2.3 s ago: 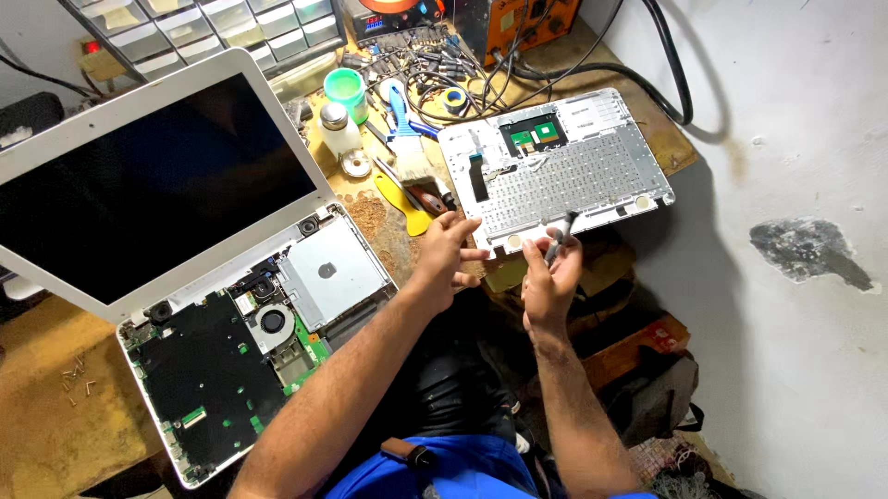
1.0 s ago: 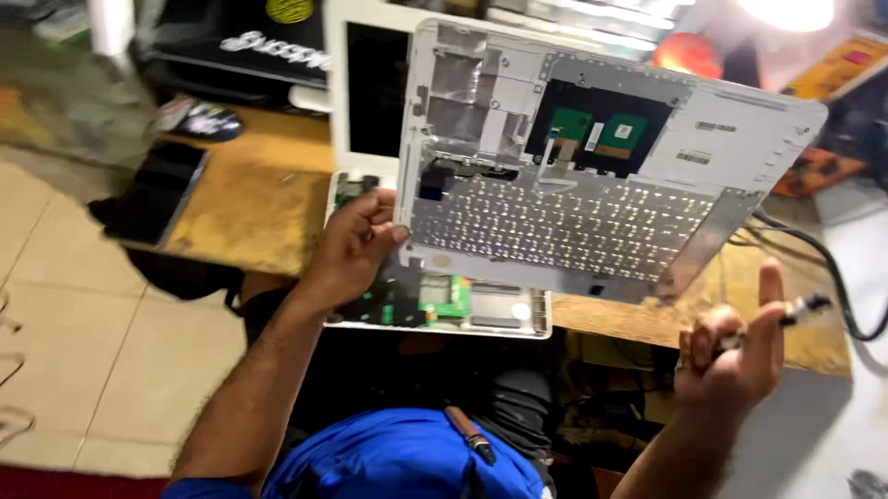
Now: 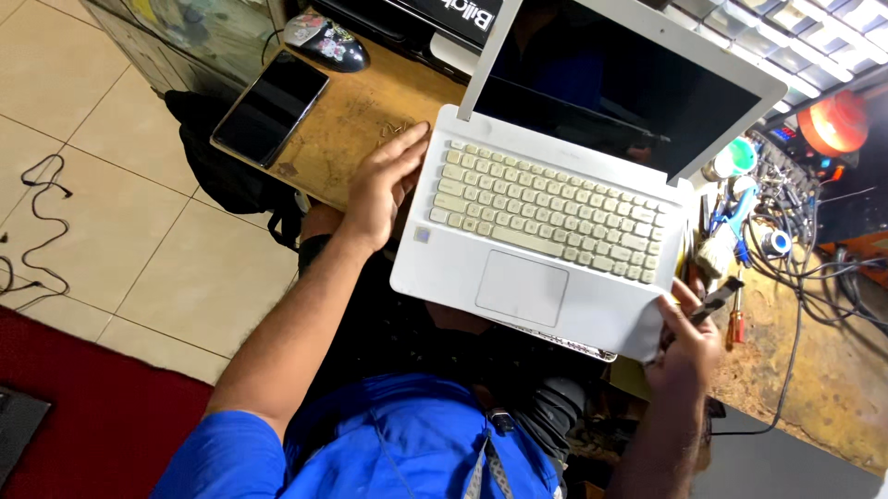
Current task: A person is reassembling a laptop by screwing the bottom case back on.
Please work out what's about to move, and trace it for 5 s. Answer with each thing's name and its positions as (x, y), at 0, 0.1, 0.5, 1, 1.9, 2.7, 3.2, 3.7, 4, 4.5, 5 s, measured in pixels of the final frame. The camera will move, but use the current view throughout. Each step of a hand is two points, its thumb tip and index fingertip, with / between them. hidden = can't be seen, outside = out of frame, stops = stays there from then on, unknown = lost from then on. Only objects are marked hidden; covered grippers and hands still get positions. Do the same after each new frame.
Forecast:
white ASUS laptop: (569, 173) (564, 173) (557, 192) (552, 196) (553, 200) (555, 192) (555, 192) (555, 192) (559, 187) (559, 189) (549, 241)
black and silver precision screwdriver: (708, 305) (697, 309) (660, 310) (641, 298) (632, 299) (568, 220) (490, 186) (533, 183) (714, 111) (738, 108) (577, 339)
left hand: (415, 159)/(421, 130) (436, 171)/(434, 131) (454, 206)/(444, 143) (468, 208)/(463, 156) (481, 217)/(462, 159) (499, 210)/(482, 161) (438, 179)/(444, 151) (434, 216)/(432, 199) (517, 260)/(523, 211) (572, 235)/(563, 192) (567, 434)/(588, 402)
right hand: (659, 305)/(671, 284) (652, 305)/(665, 287) (632, 311)/(642, 298) (623, 302)/(635, 288) (612, 300)/(635, 283) (575, 232)/(572, 206) (501, 197)/(497, 171) (529, 201)/(530, 168) (701, 118)/(725, 82) (732, 114)/(747, 76) (579, 337)/(580, 336)

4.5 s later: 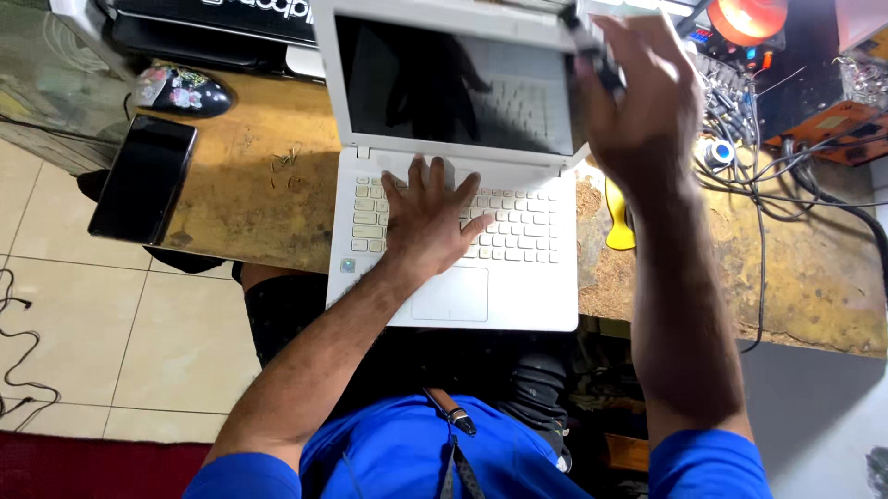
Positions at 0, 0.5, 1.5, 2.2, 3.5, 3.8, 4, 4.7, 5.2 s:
white ASUS laptop: (458, 180) (463, 237) (503, 200) (478, 188) (460, 198) stops
black and silver precision screwdriver: (594, 50) (518, 329) (698, 212) (641, 134) (506, 196) (504, 194) (505, 197) (507, 200) (475, 200)
small silver screw: hidden hidden hidden hidden (271, 186) (271, 186) (283, 190) (338, 210) (383, 227)
left hand: (494, 219)/(472, 176) (512, 442)/(529, 400) (382, 232)/(353, 194) (373, 76)/(366, 82) (459, 213)/(442, 162) (401, 194)/(397, 172) (290, 181)/(286, 179) (255, 188)/(258, 193) (375, 228)/(379, 225)
right hand: (590, 58)/(592, 13) (520, 326)/(520, 324) (630, 215)/(658, 179) (612, 139)/(625, 166) (491, 205)/(507, 175) (491, 199)/(508, 178) (491, 198)/(506, 177) (495, 201)/(505, 179) (451, 204)/(470, 173)

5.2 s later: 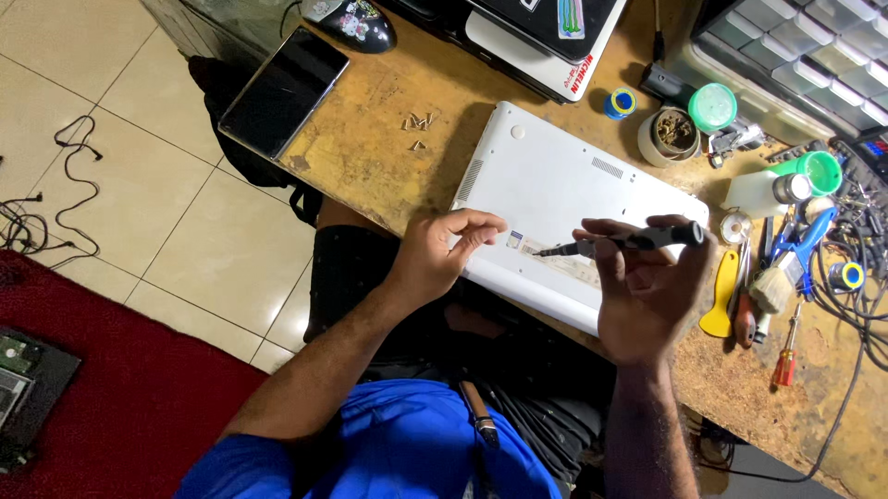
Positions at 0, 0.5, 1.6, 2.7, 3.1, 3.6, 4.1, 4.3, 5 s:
black and silver precision screwdriver: (620, 243) (630, 262) (570, 263) (559, 275) (562, 279) (559, 274) (547, 274) stops
small silver screw: (502, 230) (531, 258) hidden hidden hidden hidden hidden hidden hidden
left hand: (496, 229)/(500, 226) (533, 265)/(531, 256) (508, 267)/(526, 272) (420, 162)/(411, 150) (420, 151)/(416, 154) (531, 233)/(518, 237) (521, 229)/(525, 229) (529, 241)/(527, 230) (536, 243)/(532, 242)
right hand: (590, 237)/(628, 215) (607, 253)/(707, 232) (556, 262)/(582, 248) (547, 274)/(552, 257) (557, 275)/(558, 251) (553, 287)/(542, 237) (552, 273)/(550, 257) (552, 271)/(552, 252) (553, 270)/(553, 240)

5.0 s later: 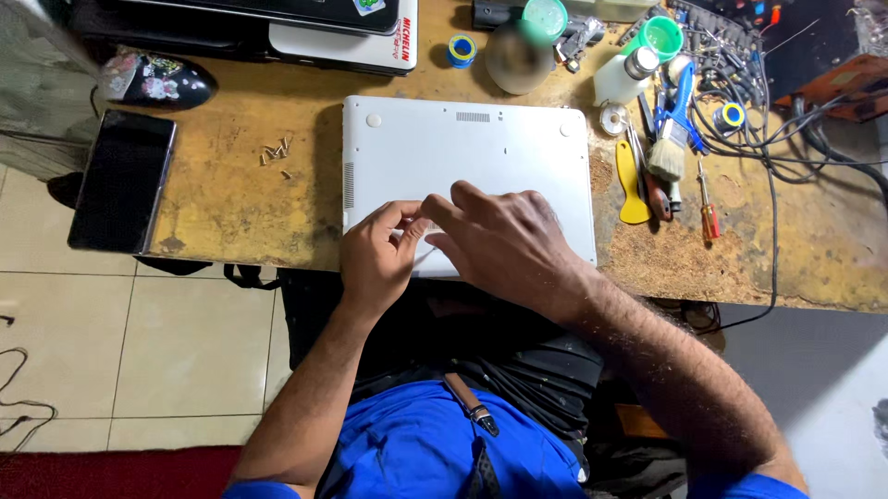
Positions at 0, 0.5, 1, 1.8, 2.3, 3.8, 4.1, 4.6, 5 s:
black and silver precision screwdriver: (434, 246) (431, 248) (434, 243) (557, 211) (609, 224) (659, 246) (659, 248) (634, 254) (645, 246)
small silver screw: hidden hidden hidden (482, 229) (537, 234) (603, 259) hidden hidden hidden
left hand: (428, 216)/(425, 216) (420, 211)/(427, 215) (418, 210)/(429, 220) (471, 230)/(462, 227) (527, 236)/(522, 232) (573, 261)/(597, 261) (570, 260)/(594, 262) (570, 257)/(589, 263) (632, 261)/(637, 248)
right hand: (440, 236)/(428, 209) (443, 235)/(431, 212) (440, 238)/(422, 202) (537, 219)/(555, 199) (604, 221)/(633, 218) (654, 250)/(674, 249) (649, 244)/(659, 249) (634, 256)/(646, 255) (642, 263)/(652, 217)

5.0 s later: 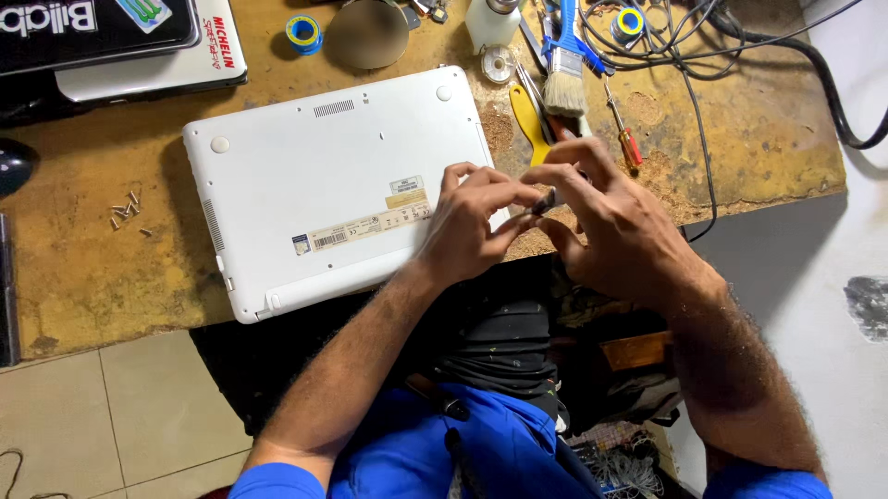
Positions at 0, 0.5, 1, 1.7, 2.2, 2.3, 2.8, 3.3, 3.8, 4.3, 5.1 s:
black and silver precision screwdriver: (541, 205) (536, 211) (520, 219) (523, 222) (544, 221) (549, 215) (527, 220) (536, 219) (541, 209) (527, 173) (481, 191)
small silver screw: (146, 231) (146, 231) (146, 231) (146, 231) (146, 231) (146, 231) (146, 231) (146, 231) hidden hidden (425, 225)
left hand: (538, 221)/(537, 208) (538, 224)/(540, 206) (536, 222)/(537, 205) (513, 233)/(511, 151) (545, 233)/(541, 197) (545, 235)/(553, 212) (518, 260)/(524, 171) (498, 244)/(492, 177) (150, 238)/(134, 228) (177, 235)/(194, 237) (416, 233)/(422, 223)
right hand: (538, 227)/(532, 176) (526, 218)/(525, 182) (536, 211)/(523, 190) (536, 211)/(548, 212) (545, 209)/(549, 195) (550, 223)/(543, 184) (531, 208)/(540, 204) (527, 216)/(524, 186) (534, 209)/(541, 184) (507, 187)/(527, 132) (469, 202)/(513, 160)

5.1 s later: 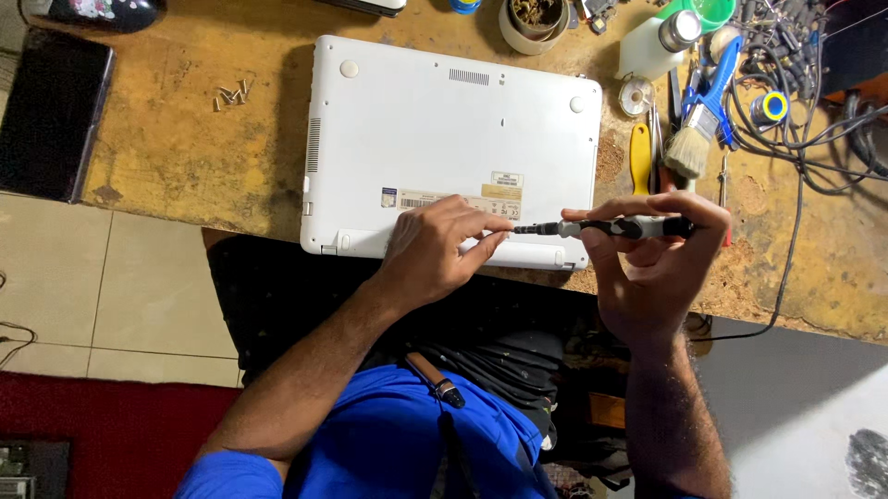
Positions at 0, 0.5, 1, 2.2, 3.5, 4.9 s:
black and silver precision screwdriver: (606, 227) (601, 237) (569, 233) (534, 236) (442, 131) (321, 29)
small silver screw: hidden hidden hidden hidden (231, 99) (320, 105)
left hand: (500, 235)/(509, 228) (506, 244)/(506, 236) (485, 231)/(509, 241) (498, 265)/(493, 253) (224, 102)/(220, 108) (321, 114)/(309, 106)
right hand: (586, 233)/(656, 212) (579, 244)/(652, 226) (551, 233)/(589, 218) (559, 241)/(529, 218) (437, 132)/(447, 117) (308, 46)/outside

